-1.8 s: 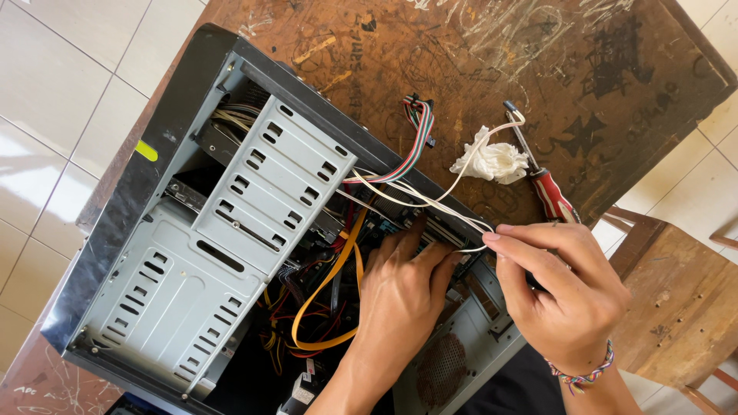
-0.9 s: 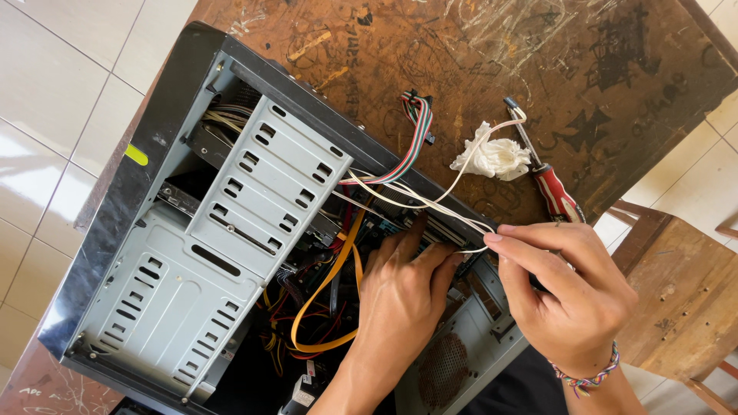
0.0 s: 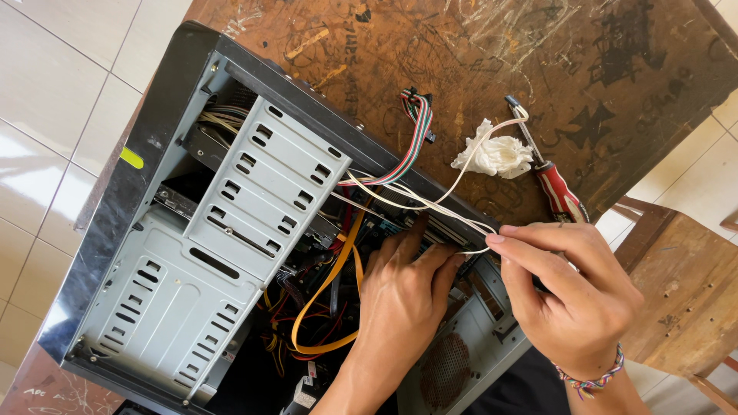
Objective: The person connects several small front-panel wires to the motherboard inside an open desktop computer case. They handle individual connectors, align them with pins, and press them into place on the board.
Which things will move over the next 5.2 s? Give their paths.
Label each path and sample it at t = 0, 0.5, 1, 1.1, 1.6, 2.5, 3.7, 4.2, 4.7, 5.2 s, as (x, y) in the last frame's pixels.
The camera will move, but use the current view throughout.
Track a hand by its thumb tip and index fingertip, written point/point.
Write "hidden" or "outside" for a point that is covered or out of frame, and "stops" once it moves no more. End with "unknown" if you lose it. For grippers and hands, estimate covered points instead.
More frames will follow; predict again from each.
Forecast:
white front-panel wires: (444, 211) (444, 211) (445, 211) (445, 212) (444, 212) (443, 210) (440, 208) (399, 216) (390, 191) (390, 185)
left hand: (457, 259)/(453, 254) (458, 259)/(454, 252) (459, 259)/(453, 251) (458, 258)/(453, 253) (458, 259)/(454, 252) (460, 259)/(454, 252) (448, 252)/(448, 226) (395, 249)/(402, 245) (404, 226)/(398, 231) (397, 210)/(383, 166)
right hand: (522, 230)/(494, 240) (520, 230)/(495, 239) (523, 230)/(494, 238) (522, 229)/(494, 238) (524, 229)/(493, 239) (520, 228)/(493, 239) (505, 225)/(517, 231) (410, 311)/(409, 299) (442, 354)/(437, 334) (474, 327)/(457, 322)

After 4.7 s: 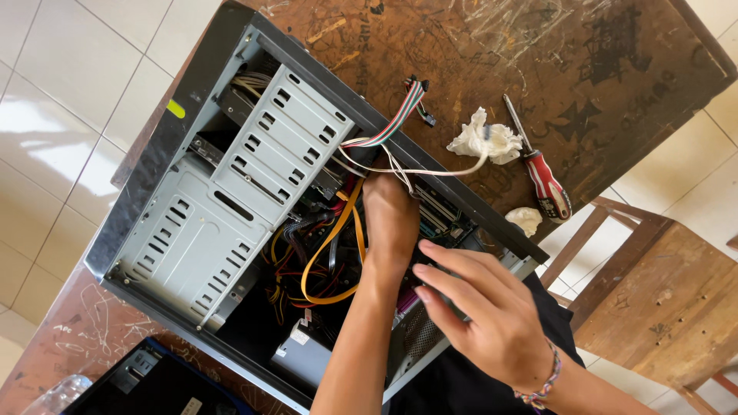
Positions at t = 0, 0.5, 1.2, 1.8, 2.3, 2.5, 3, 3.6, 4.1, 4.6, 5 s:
white front-panel wires: (394, 168) (395, 164) (399, 163) (394, 166) (392, 168) (391, 165) (392, 162) (390, 159) (389, 198) (394, 214) (382, 239)
left hand: (405, 202)/(398, 204) (400, 188)/(390, 146) (411, 185)/(406, 201) (411, 184)/(406, 191) (421, 188)/(413, 208) (389, 196)/(407, 211) (406, 193)/(411, 177) (421, 193)/(417, 183) (401, 234)/(375, 203) (411, 280)/(407, 258) (407, 262)/(413, 230)
right hand: (422, 286)/(419, 269) (451, 271)/(439, 269) (452, 274)/(442, 271) (450, 275)/(441, 275) (447, 272)/(439, 274) (447, 273)/(438, 275) (452, 291)/(442, 286) (492, 272)/(486, 270) (439, 231)/(425, 215) (464, 236)/(461, 208) (448, 322)/(432, 305)

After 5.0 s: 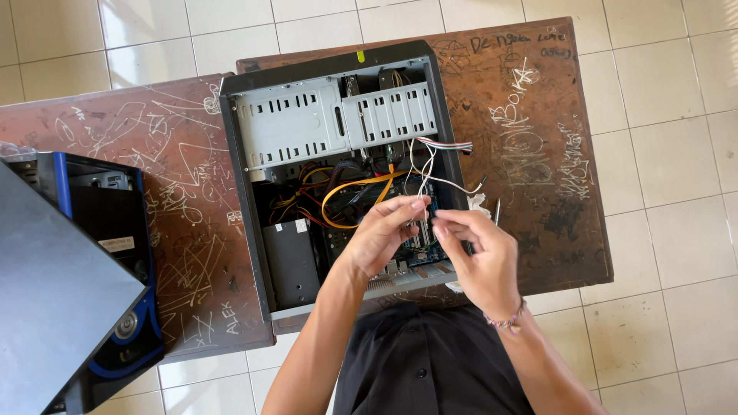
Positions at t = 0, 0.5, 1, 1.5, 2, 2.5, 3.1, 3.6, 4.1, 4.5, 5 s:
left hand: (420, 205)/(428, 198) (428, 197)/(433, 186) (429, 222)/(430, 213) (434, 218)/(436, 211) (430, 208)/(432, 206) (428, 205)/(430, 205) (423, 188)/(417, 190) (415, 194)/(420, 194) (405, 216)/(416, 205) (410, 224)/(421, 215) (415, 199)/(412, 198)
right hand: (435, 229)/(434, 215) (425, 212)/(417, 212) (443, 222)/(442, 216) (446, 212)/(444, 208) (433, 209)/(432, 200) (432, 204)/(432, 201) (450, 188)/(452, 184) (462, 216)/(464, 210) (460, 219)/(465, 212) (419, 225)/(420, 211) (424, 229)/(431, 194)

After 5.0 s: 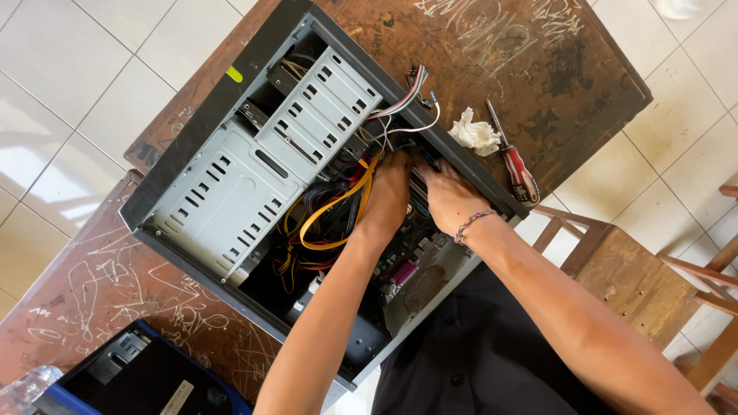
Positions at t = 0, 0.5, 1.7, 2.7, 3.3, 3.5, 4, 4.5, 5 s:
left hand: (404, 172)/(399, 173) (407, 156)/(401, 161) (395, 169)/(403, 157) (412, 170)/(416, 169) (420, 209)/(425, 204) (416, 198)/(422, 190) (399, 172)/(405, 172) (401, 170)/(401, 146) (408, 175)/(401, 156)
right hand: (434, 200)/(415, 158) (448, 201)/(428, 159) (427, 196)/(426, 193) (432, 205)/(430, 181) (430, 201)/(421, 199) (417, 208)/(410, 203) (414, 208)/(401, 205) (412, 209)/(396, 207) (410, 212)/(395, 212)

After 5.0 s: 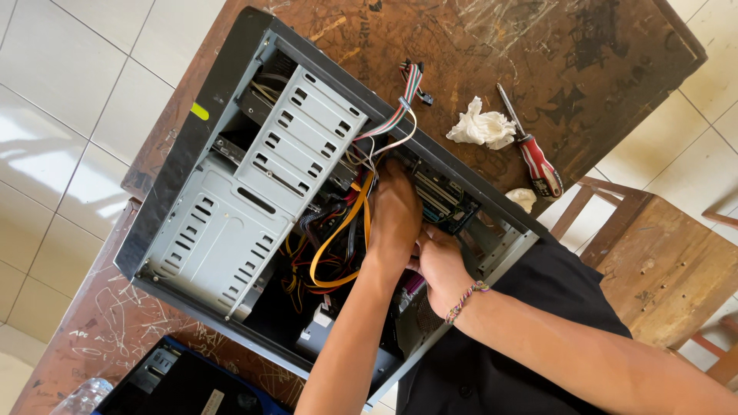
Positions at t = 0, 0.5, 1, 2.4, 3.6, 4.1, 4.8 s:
white front-panel wires: (370, 153) (372, 157) (373, 151) (371, 151) (369, 132) (368, 138) (386, 174)
left hand: (407, 190)/(398, 169) (414, 186)/(403, 176) (416, 181)/(401, 153) (412, 183)/(392, 170) (408, 155)/(394, 155) (406, 177)/(406, 180) (414, 243)/(428, 218)
right hand: (413, 228)/(397, 227) (414, 229)/(399, 226) (413, 226)/(400, 224) (413, 226)/(399, 228) (418, 221)/(405, 214) (419, 218)/(406, 210) (417, 216)/(408, 203)

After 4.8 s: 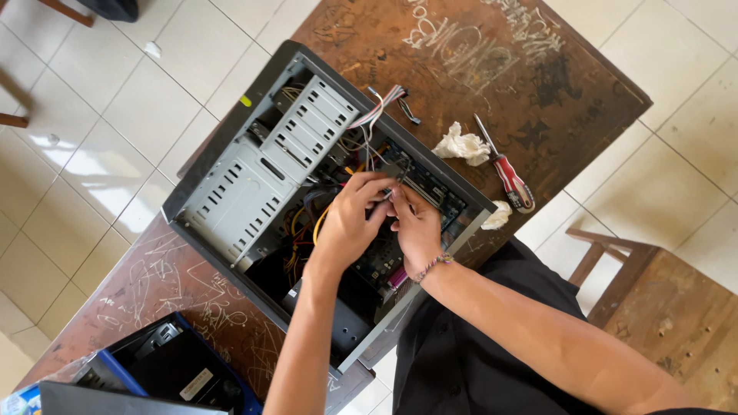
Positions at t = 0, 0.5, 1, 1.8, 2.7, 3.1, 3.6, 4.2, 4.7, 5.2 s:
left hand: (384, 202)/(395, 181) (385, 206)/(381, 191) (390, 194)/(390, 195) (396, 195)/(399, 193) (407, 180)/(408, 168) (397, 172)/(400, 178) (394, 163)/(399, 165) (400, 163)/(403, 167) stops
right hand: (393, 192)/(389, 185) (385, 194)/(368, 186) (398, 187)/(393, 184) (395, 194)/(389, 189) (443, 167)/(444, 162) (406, 199)/(400, 194) (410, 191)/(415, 163) (418, 186)/(409, 168) stops

